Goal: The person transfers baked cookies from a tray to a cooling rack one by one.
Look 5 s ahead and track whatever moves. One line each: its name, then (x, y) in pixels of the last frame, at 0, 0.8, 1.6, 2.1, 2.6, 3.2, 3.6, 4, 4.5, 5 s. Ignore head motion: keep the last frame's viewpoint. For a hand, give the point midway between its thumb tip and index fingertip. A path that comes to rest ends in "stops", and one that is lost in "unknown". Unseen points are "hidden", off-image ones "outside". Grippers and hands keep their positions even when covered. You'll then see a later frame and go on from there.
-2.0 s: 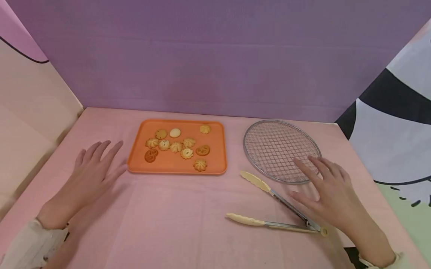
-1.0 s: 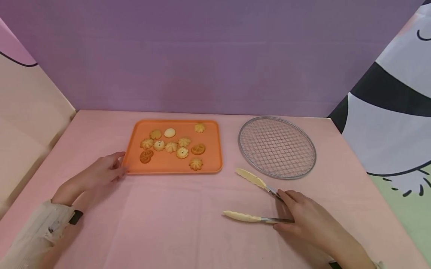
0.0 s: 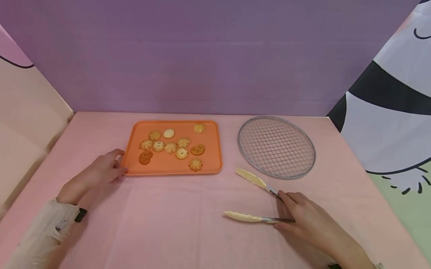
metal tongs with cream tips: (272, 207) (269, 191) (261, 170) (247, 154) (236, 141) (227, 138) (223, 138) (223, 136) (223, 137) (231, 137)
right hand: (283, 206) (283, 192) (276, 173) (262, 155) (250, 145) (240, 142) (236, 142) (235, 139) (236, 139) (246, 140)

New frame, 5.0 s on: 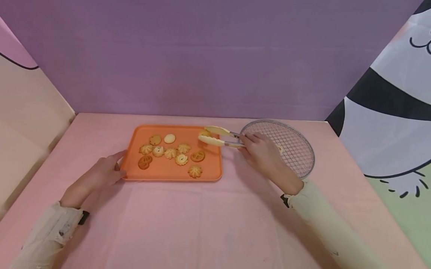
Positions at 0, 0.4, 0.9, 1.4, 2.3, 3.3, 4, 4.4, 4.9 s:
metal tongs with cream tips: (232, 140) (241, 141) (253, 140) (266, 137) (281, 137) (285, 137) (289, 136) (285, 137) (273, 139)
golden flower-shaped cookie: (205, 134) (212, 134) (223, 130) (236, 126) (254, 126) (258, 129) (259, 133) stops
right hand: (247, 143) (256, 144) (267, 143) (280, 141) (292, 141) (296, 142) (298, 142) (297, 142) (285, 143)

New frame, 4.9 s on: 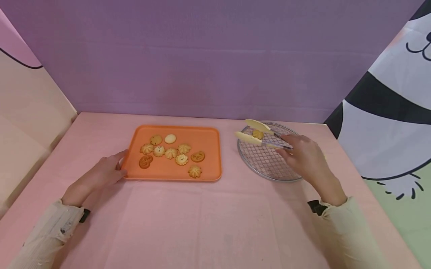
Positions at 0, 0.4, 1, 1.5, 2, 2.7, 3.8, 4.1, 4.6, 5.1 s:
metal tongs with cream tips: (272, 140) (259, 149) (240, 156) (232, 153) (230, 149) (229, 155) (228, 158) (228, 158) (229, 154) (237, 155)
brown pretzel-shaped cookie: (197, 156) (197, 156) (197, 156) (197, 156) (197, 156) (197, 156) (199, 155) (199, 154) (201, 148) (206, 147)
right hand: (284, 145) (270, 152) (252, 158) (247, 155) (243, 153) (242, 158) (241, 163) (241, 162) (244, 160) (251, 158)

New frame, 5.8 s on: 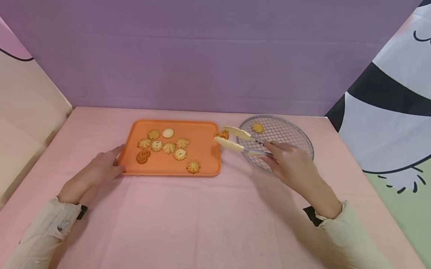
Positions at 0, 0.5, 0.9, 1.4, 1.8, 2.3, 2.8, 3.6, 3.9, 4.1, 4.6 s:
metal tongs with cream tips: (253, 146) (268, 141) (277, 138) (287, 135) (295, 135) (299, 136) (299, 137) (299, 136) (294, 134) (289, 134) (278, 139)
brown pretzel-shaped cookie: (222, 135) (236, 129) (247, 124) (258, 122) (268, 122) (274, 125) (275, 127) stops
right hand: (268, 151) (283, 146) (290, 144) (299, 143) (305, 141) (309, 142) (309, 144) (309, 141) (304, 141) (301, 140) (290, 144)

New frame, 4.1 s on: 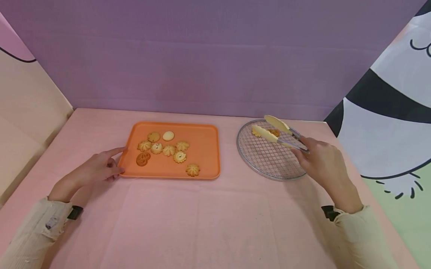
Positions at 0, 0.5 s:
metal tongs with cream tips: (289, 138) (277, 143)
right hand: (300, 144) (289, 148)

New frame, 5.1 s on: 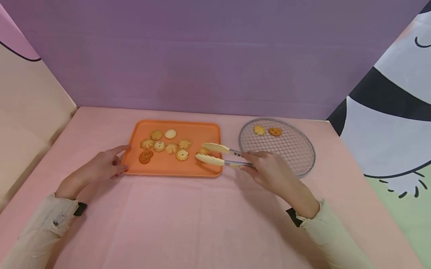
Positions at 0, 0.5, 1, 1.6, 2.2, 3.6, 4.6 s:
metal tongs with cream tips: (234, 158) (242, 158) (255, 155) (280, 143) (299, 140) (317, 144) (291, 143)
golden-brown swirl cookie: (203, 152) (209, 149) (222, 145) (248, 128) (269, 127) (288, 134) (289, 133)
right hand: (249, 161) (256, 162) (271, 159) (293, 148) (310, 148) (327, 150) (302, 149)

